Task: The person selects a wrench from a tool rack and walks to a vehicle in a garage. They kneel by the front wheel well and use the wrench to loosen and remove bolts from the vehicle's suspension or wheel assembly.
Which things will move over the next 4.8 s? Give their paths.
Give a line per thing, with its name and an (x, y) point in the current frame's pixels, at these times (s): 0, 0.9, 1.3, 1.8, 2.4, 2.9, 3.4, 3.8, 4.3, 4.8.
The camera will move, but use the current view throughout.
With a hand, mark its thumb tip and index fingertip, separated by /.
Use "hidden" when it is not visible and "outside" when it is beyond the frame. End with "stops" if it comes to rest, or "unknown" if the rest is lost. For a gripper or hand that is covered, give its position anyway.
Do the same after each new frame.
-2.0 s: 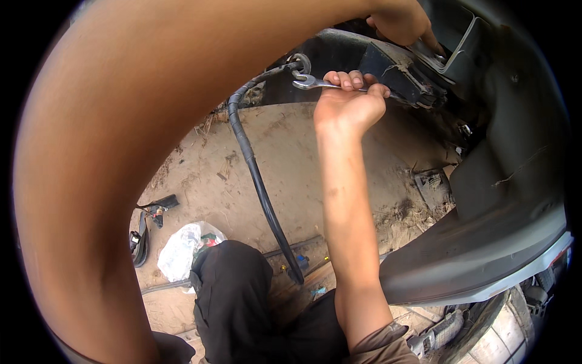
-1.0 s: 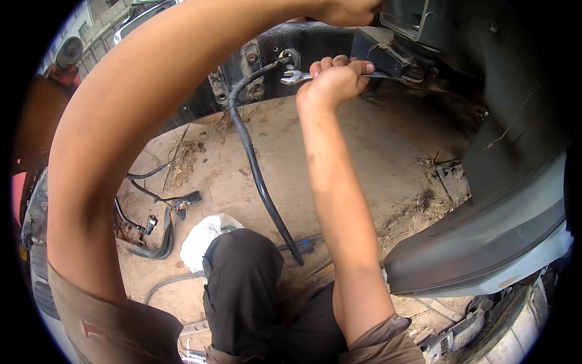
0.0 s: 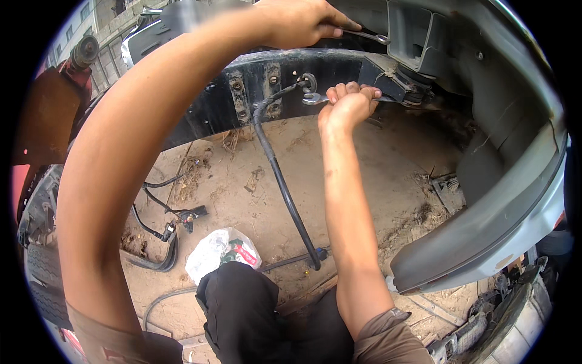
shiny silver combination wrench: (356, 98) (354, 113) (355, 115) (351, 106) (341, 106) (351, 104) (357, 111) (358, 115) (399, 152) (427, 150)
dull steel combination wrench: (356, 34) (391, 41) (388, 53) (382, 47) (379, 71) (382, 71) (369, 44) (362, 34) (365, 31) (369, 25)
left hand: (330, 35)/(344, 27) (361, 36)/(394, 46) (381, 50)/(385, 44) (392, 44)/(357, 44) (416, 68)/(413, 78) (406, 62)/(402, 76) (420, 68)/(402, 74) (410, 52)/(398, 47) (412, 46)/(373, 38) (412, 40)/(370, 32)
right hand: (374, 85)/(361, 86) (383, 99)/(363, 99) (376, 101)/(358, 101) (369, 94)/(355, 95) (373, 95)/(359, 90) (379, 96)/(358, 88) (393, 106)/(394, 99) (396, 108)/(393, 105) (411, 114)/(403, 120) (408, 99)/(415, 115)

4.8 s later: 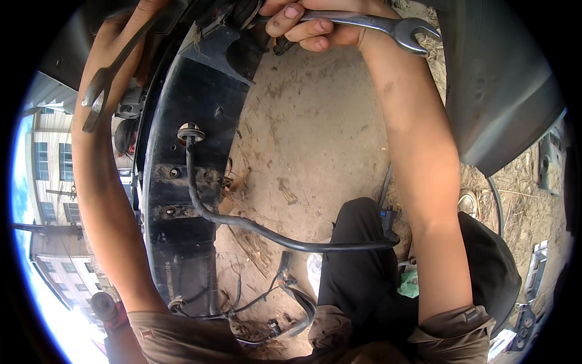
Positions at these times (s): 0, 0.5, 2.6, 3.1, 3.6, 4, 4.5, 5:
shiny silver combination wrench: (341, 18) (298, 89) (345, 52) (326, 26) (248, 106) (237, 101) (329, 52) (233, 90)
dull steel combination wrench: (125, 53) (126, 78) (124, 83) stops
left hand: outside/(146, 42) (164, 0)/(158, 36) (169, 14)/(178, 18) (166, 16)/(177, 19) (168, 15)/(163, 29) (165, 17)/(167, 24) (166, 15)/(165, 30) (163, 14)/(159, 30)
right hand: (252, 14)/(277, 13) (256, 29)/(260, 41) (287, 5)/(286, 26) outside/(270, 18) (240, 44)/(255, 28) (242, 47)/(257, 35) (265, 19)/(285, 23) (237, 44)/(257, 23)

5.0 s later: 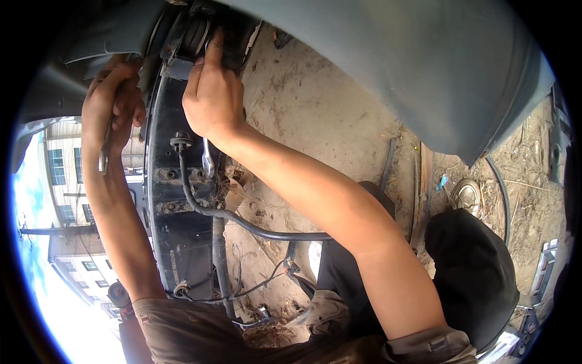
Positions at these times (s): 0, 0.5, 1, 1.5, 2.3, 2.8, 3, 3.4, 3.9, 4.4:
shiny silver combination wrench: (206, 105) (269, 83) (244, 14) (235, 108) (263, 43) (253, 70) (206, 106) (268, 85) (262, 33) hidden
right hand: (200, 65)/(218, 40) (220, 53)/(231, 59) (216, 19)/(233, 20) (209, 50)/(211, 55) (219, 34)/(245, 36) (206, 49)/(216, 61) (198, 78)/(217, 48) (227, 56)/(218, 56) (219, 16)/(225, 23) (216, 23)/(221, 18)

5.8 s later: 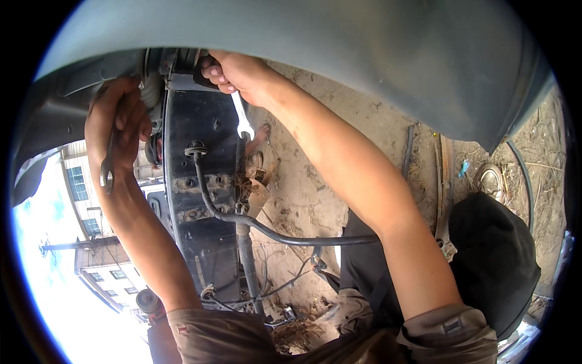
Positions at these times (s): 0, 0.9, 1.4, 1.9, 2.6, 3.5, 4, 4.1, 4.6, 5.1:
shiny silver combination wrench: (234, 93) (268, 47) (214, 106) (273, 82) (215, 100) (233, 92) (256, 101) (265, 96) (230, 54) (224, 120)
left hand: (125, 80)/(136, 86) (131, 78)/(133, 85) (125, 81)/(133, 89) (129, 77)/(138, 79) (124, 82)/(131, 90) (129, 77)/(128, 92) (128, 83)/(132, 97) (127, 80)/(131, 95) (125, 82)/(131, 93) (126, 76)/(135, 81)
right hand: (205, 41)/(209, 66) (210, 37)/(214, 40) (200, 83)/(215, 53) (232, 56)/(226, 54) (204, 101)/(211, 98) (212, 59)/(215, 70) (218, 64)/(221, 76) (215, 64)/(220, 77) (192, 72)/(201, 86) (195, 83)/(206, 94)

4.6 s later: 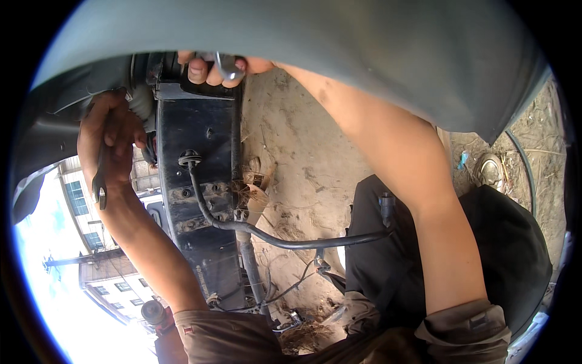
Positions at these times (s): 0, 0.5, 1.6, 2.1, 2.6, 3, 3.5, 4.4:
shiny silver combination wrench: (216, 58) (216, 126) (263, 78) (255, 74) (230, 108) (215, 131) (211, 127) (239, 112)
left hand: (112, 94)/(119, 105) (114, 88)/(123, 93) (113, 92)/(118, 96) (113, 90)/(120, 98) (107, 95)/(115, 110) (111, 91)/(114, 109) (114, 98)/(114, 115) (104, 98)/(117, 111)
right hand: (179, 79)/(188, 93) (184, 90)/(195, 100) (216, 49)/(210, 72) (196, 51)/(192, 72) (199, 52)/(192, 69) (198, 84)/(196, 86) (198, 81)/(204, 87) (225, 68)/(229, 74)

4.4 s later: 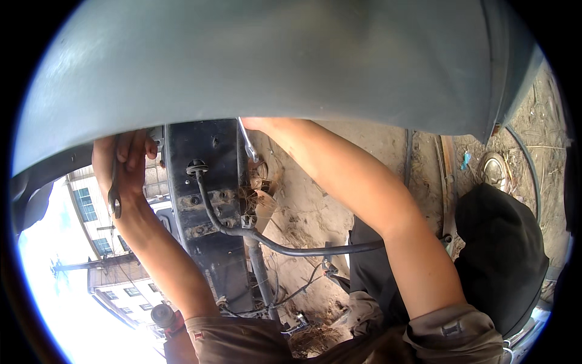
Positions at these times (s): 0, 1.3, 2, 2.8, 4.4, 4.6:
shiny silver combination wrench: (241, 124) (243, 136) (234, 129) (252, 131) (246, 124) (258, 96)
dull steel combination wrench: (115, 166) (112, 170) (112, 163) (114, 165) (122, 167) (119, 144)
left hand: (111, 116)/(124, 129) (108, 126)/(118, 130) (109, 120)/(118, 126) (111, 121)/(123, 126) (123, 117)/(133, 126) (122, 95)/(132, 89)
right hand: (226, 81)/(230, 87) (217, 77)/(220, 85) (219, 74)/(220, 81) (226, 65)/(227, 71) (211, 80)/(210, 86) (237, 49)/(231, 60)

